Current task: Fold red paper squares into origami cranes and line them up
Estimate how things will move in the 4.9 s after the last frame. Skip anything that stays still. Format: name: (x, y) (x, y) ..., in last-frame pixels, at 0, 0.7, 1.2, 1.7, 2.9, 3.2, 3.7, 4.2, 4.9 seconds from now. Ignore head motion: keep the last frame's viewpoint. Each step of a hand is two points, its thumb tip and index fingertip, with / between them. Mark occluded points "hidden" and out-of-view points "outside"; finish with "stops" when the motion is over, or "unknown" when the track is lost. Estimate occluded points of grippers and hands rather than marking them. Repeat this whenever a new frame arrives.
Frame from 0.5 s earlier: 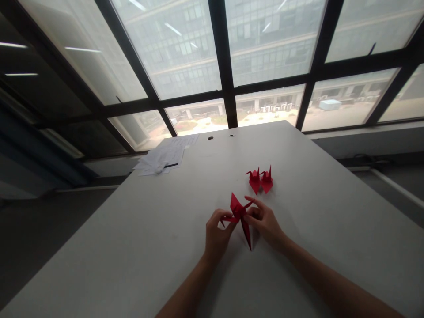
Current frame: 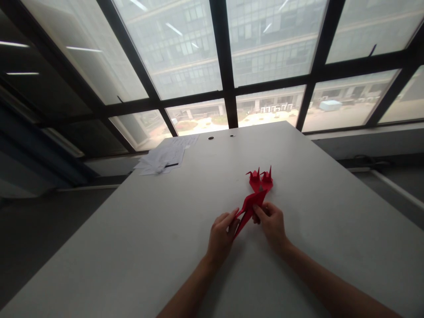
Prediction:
red origami paper crane: (250, 205) (244, 213) (244, 211) (239, 219) (237, 213) (237, 212) (237, 212) (241, 227) (239, 216)
left hand: (238, 220)/(239, 209) (239, 221)/(235, 222) (241, 221)/(237, 219) (234, 215)/(234, 213) (231, 217)/(230, 219) (229, 220)/(229, 218) (224, 216)/(224, 213) (235, 226)/(241, 221) (236, 215)/(237, 211)
right hand: (253, 204)/(256, 211) (246, 212)/(248, 216) (247, 210)/(248, 217) (248, 209)/(248, 215) (248, 217)/(245, 217) (249, 216)/(247, 216) (251, 214)/(248, 215) (245, 217)/(243, 217) (245, 212)/(245, 209)

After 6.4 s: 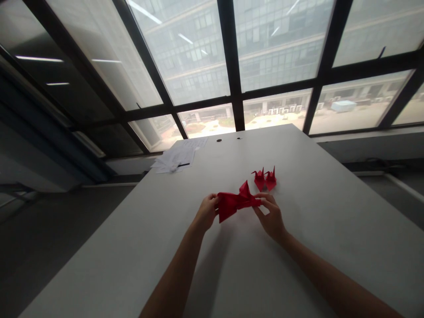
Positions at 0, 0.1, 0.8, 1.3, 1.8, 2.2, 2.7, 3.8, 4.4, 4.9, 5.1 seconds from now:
red origami paper crane: (237, 201) (236, 203) (233, 209) (245, 219) (239, 210) (238, 208) (239, 205) (237, 194) (236, 193) (235, 207) (237, 229)
left hand: (225, 194)/(224, 199) (225, 195)/(222, 196) (221, 191)/(219, 195) (236, 208)/(240, 210) (223, 193)/(222, 190) (226, 195)/(227, 195) (221, 195)/(223, 192) (217, 190)/(217, 194) (213, 191)/(211, 193) (216, 207)/(211, 201) (222, 214)/(219, 205)
right hand: (255, 204)/(253, 204) (253, 207)/(250, 207) (253, 210)/(246, 209) (251, 203)/(249, 201) (260, 197)/(260, 196) (256, 198)/(256, 198) (256, 198)/(258, 204) (249, 206)/(246, 214) (256, 200)/(258, 210) (258, 203)/(263, 209) (256, 212)/(261, 218)

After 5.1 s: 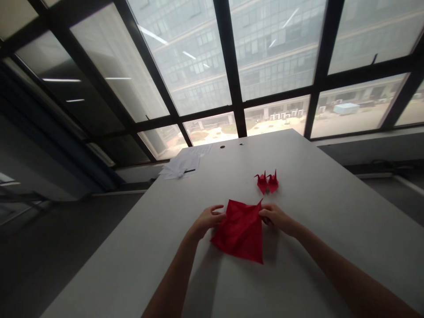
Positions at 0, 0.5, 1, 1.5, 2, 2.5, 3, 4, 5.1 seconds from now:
red origami paper crane: (241, 231) (230, 208) (235, 247) (233, 247) (231, 246) (232, 245) (228, 242) (226, 239) (226, 239)
red origami paper crane: (273, 183) (273, 183) (273, 183) (273, 183) (273, 183) (273, 183) (273, 183) (279, 187) (268, 200)
left hand: (227, 216)/(224, 208) (205, 207)/(206, 206) (231, 237)/(231, 223) (245, 250)/(235, 223) (215, 220)/(211, 210) (208, 209)/(213, 205) (202, 203)/(208, 200) (244, 193)/(246, 192) (261, 201)/(260, 196)
right hand: (259, 214)/(264, 219) (252, 216)/(248, 221) (254, 249)/(245, 254) (243, 208)/(238, 206) (244, 235)/(233, 222) (235, 223)/(229, 219) (242, 245)/(235, 250) (276, 179)/(277, 183) (277, 193)/(276, 196)

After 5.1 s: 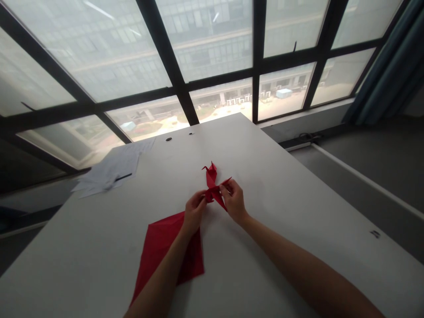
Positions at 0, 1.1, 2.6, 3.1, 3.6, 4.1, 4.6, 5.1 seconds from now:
red origami paper crane: (215, 193) (217, 199) (206, 195) stops
left hand: (208, 197)/(208, 191) (213, 200)/(215, 197) (202, 196)/(204, 198) (206, 197)/(204, 196) (202, 195)/(204, 194) (203, 195)/(202, 189) (211, 201)/(202, 183) (206, 196)/(202, 189)
right hand: (221, 185)/(222, 187) (218, 192)/(219, 193) (212, 199)/(212, 199) (212, 198)/(216, 200) (215, 195)/(217, 203) (218, 190)/(221, 193) (215, 195)/(214, 193) (216, 195)/(219, 196)

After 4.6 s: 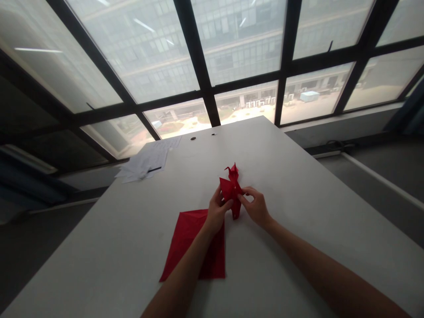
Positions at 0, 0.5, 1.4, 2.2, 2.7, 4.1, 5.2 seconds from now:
red origami paper crane: (232, 193) (229, 192) (226, 193) (215, 218) (192, 250) (186, 250) (186, 250)
red origami paper crane: (233, 174) (233, 174) (233, 174) (233, 174) (233, 174) (233, 174) (236, 194)
left hand: (234, 200)/(226, 182) (230, 195)/(226, 188) (208, 189)/(215, 181) (193, 208)/(187, 198) (175, 227)/(178, 215) (198, 201)/(201, 195) (229, 186)/(227, 184)
right hand: (238, 195)/(237, 193) (240, 196)/(242, 196) (241, 197)/(241, 195) (229, 201)/(233, 201) (216, 225)/(219, 202) (200, 239)/(206, 215) (236, 184)/(236, 185)

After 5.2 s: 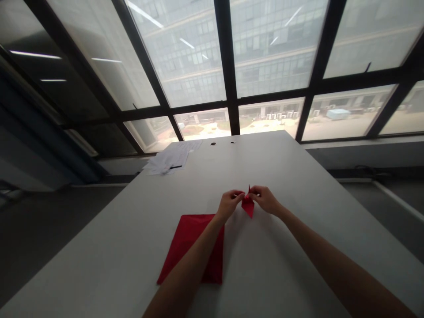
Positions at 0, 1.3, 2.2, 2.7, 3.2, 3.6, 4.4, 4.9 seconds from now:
red origami paper crane: (248, 203) (242, 195) (248, 200) (249, 201) (252, 197) stops
left hand: (243, 194)/(241, 192) (241, 193)/(241, 196) (248, 196)/(245, 198) (249, 200)/(249, 199) (247, 197)/(246, 197) (253, 202)/(249, 200) (250, 199)/(253, 198) (246, 197)/(249, 198)
right hand: (250, 194)/(250, 195) (255, 200)/(255, 202) (252, 203)/(251, 207) (251, 206)/(249, 210) (258, 200)/(257, 200) (257, 196)/(257, 197) (255, 199)/(254, 197) (260, 196)/(259, 198)

